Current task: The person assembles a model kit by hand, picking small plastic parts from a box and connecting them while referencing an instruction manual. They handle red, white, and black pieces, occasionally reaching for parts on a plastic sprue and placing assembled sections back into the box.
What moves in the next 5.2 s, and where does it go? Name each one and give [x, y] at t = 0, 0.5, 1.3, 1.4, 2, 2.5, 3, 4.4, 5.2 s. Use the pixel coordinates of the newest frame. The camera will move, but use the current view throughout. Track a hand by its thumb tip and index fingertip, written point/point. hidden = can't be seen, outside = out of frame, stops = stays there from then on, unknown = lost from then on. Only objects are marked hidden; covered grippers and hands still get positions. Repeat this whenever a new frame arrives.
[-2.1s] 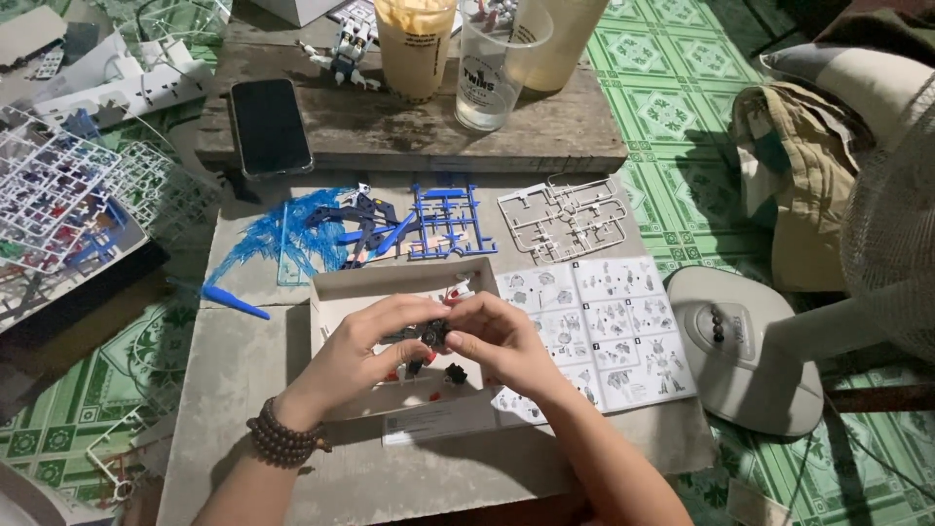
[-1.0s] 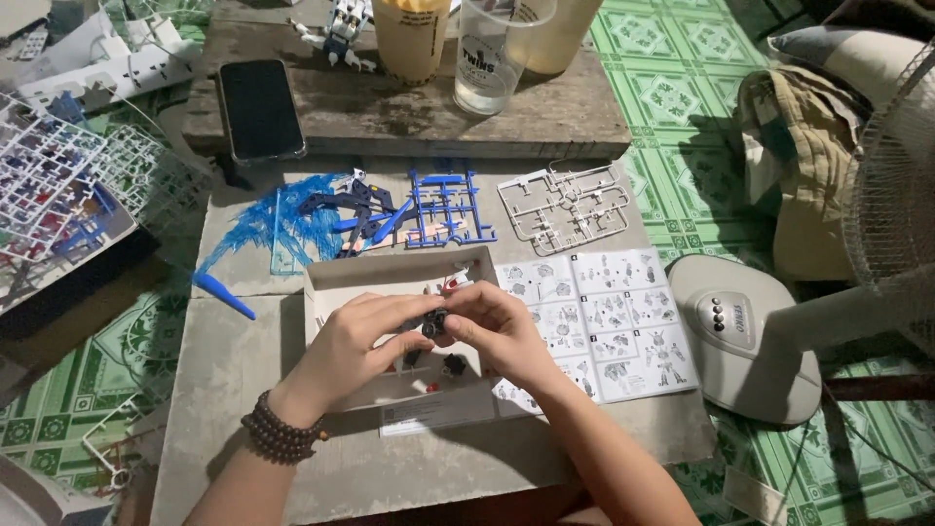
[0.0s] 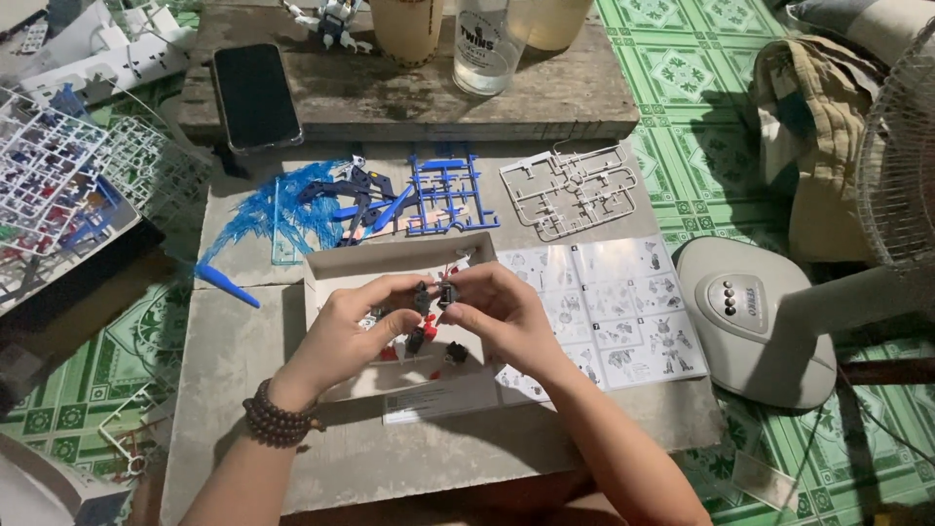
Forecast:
small black hollow model piece: [446, 295] [443, 301] [433, 308] stops
left hand: [422, 317]/[433, 279] [417, 312]/[432, 293] [414, 305]/[440, 298] [415, 306]/[441, 291] [415, 311]/[435, 304] [413, 309]/[430, 305] [414, 308]/[429, 307] [414, 309]/[425, 318] [416, 308]/[431, 298]
right hand: [441, 313]/[444, 278] [437, 321]/[437, 284] [430, 324]/[425, 290] [429, 323]/[424, 288] [434, 325]/[431, 288] [431, 328]/[431, 289] stops

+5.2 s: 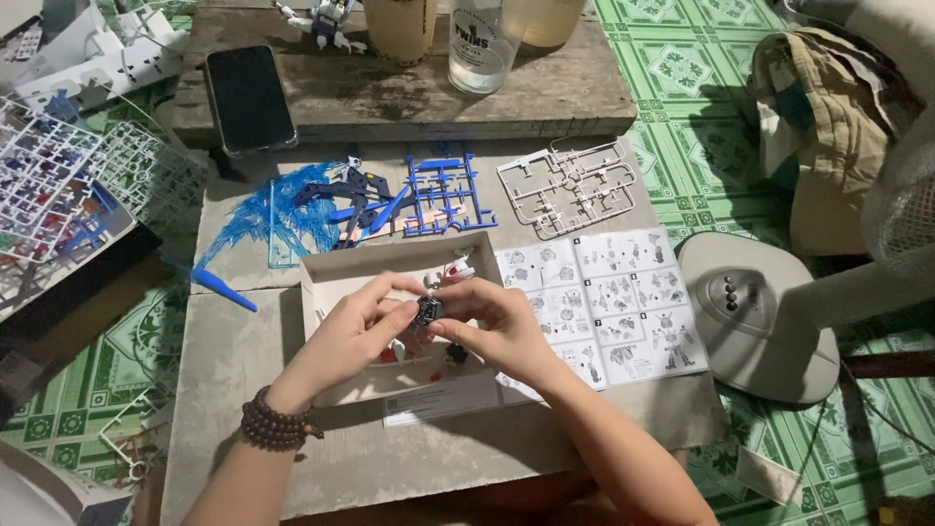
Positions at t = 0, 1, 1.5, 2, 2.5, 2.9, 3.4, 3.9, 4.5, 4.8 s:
left hand: [415, 309]/[430, 298] [420, 324]/[428, 288] stops

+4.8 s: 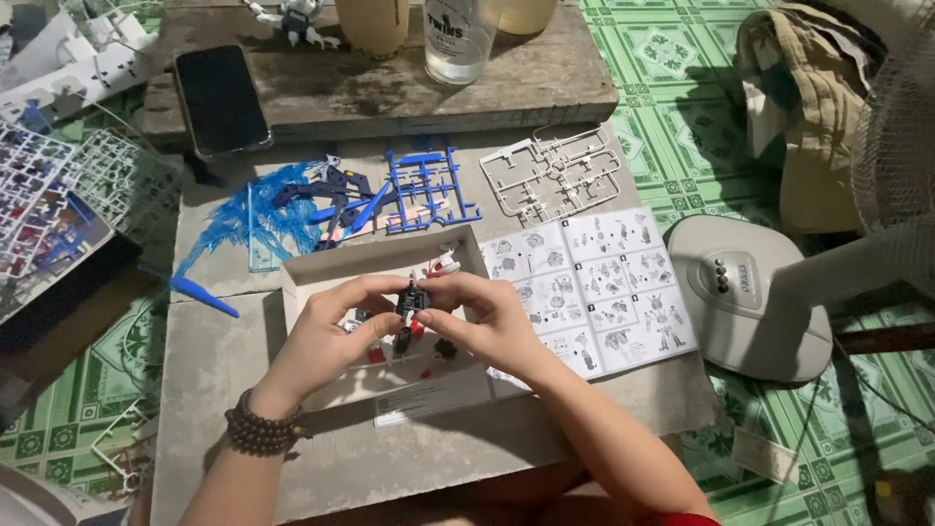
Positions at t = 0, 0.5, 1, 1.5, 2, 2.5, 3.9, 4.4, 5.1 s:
black model torso section with peg: [409, 300] [409, 301] [404, 296] [390, 297] [397, 317] [399, 315] [403, 304] stops
left hand: [403, 323]/[412, 281] [399, 323]/[412, 284] [388, 310]/[408, 282] [371, 291]/[404, 304] [380, 297]/[405, 333] [392, 303]/[405, 330] [408, 333]/[408, 298] [384, 311]/[403, 309] [401, 315]/[408, 286]
right hand: [420, 321]/[417, 283] [419, 322]/[416, 286] [422, 318]/[417, 286] [421, 316]/[418, 281] [416, 330]/[411, 296] [415, 330]/[407, 291] [640, 198]/[622, 235] [606, 195]/[602, 233] [597, 196]/[579, 229]

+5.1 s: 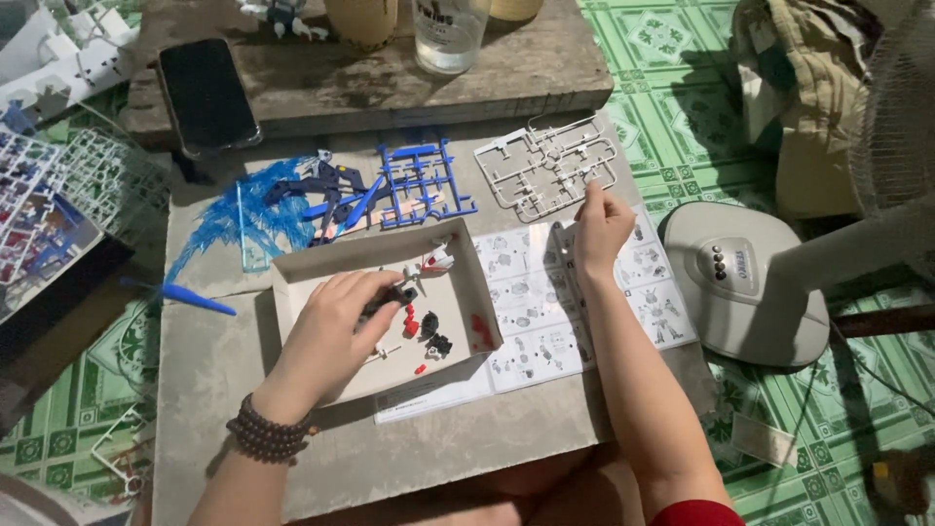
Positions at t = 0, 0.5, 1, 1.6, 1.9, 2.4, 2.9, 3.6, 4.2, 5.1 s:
left hand: [396, 308]/[402, 278] [385, 299]/[392, 276] [394, 315]/[397, 297] [385, 319]/[393, 309] [377, 307]/[392, 304] [398, 337]/[395, 323] [386, 324]/[411, 311] [387, 319]/[395, 312] [395, 318]/[395, 313] [339, 363]/[357, 366]
right hand: [592, 185]/[575, 218] [561, 189]/[560, 235] [531, 212]/[539, 243] [527, 216]/[539, 245] [527, 217]/[538, 247] [526, 216]/[537, 246] [514, 232]/[533, 258] [534, 231]/[561, 256] [536, 230]/[561, 255] [480, 290]/[506, 310]

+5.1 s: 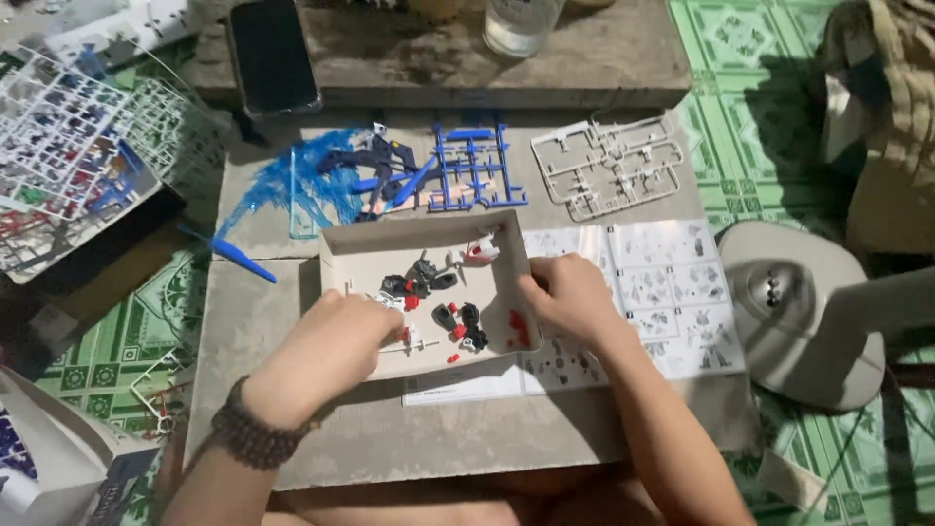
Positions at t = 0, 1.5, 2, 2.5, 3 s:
left hand: [373, 335]/[390, 341] [411, 265]/[411, 266] [403, 283]/[404, 285] [408, 290]/[407, 294] [415, 283]/[415, 280]
right hand: [521, 280]/[545, 303] [519, 260]/[544, 294] [522, 258]/[549, 299] stops

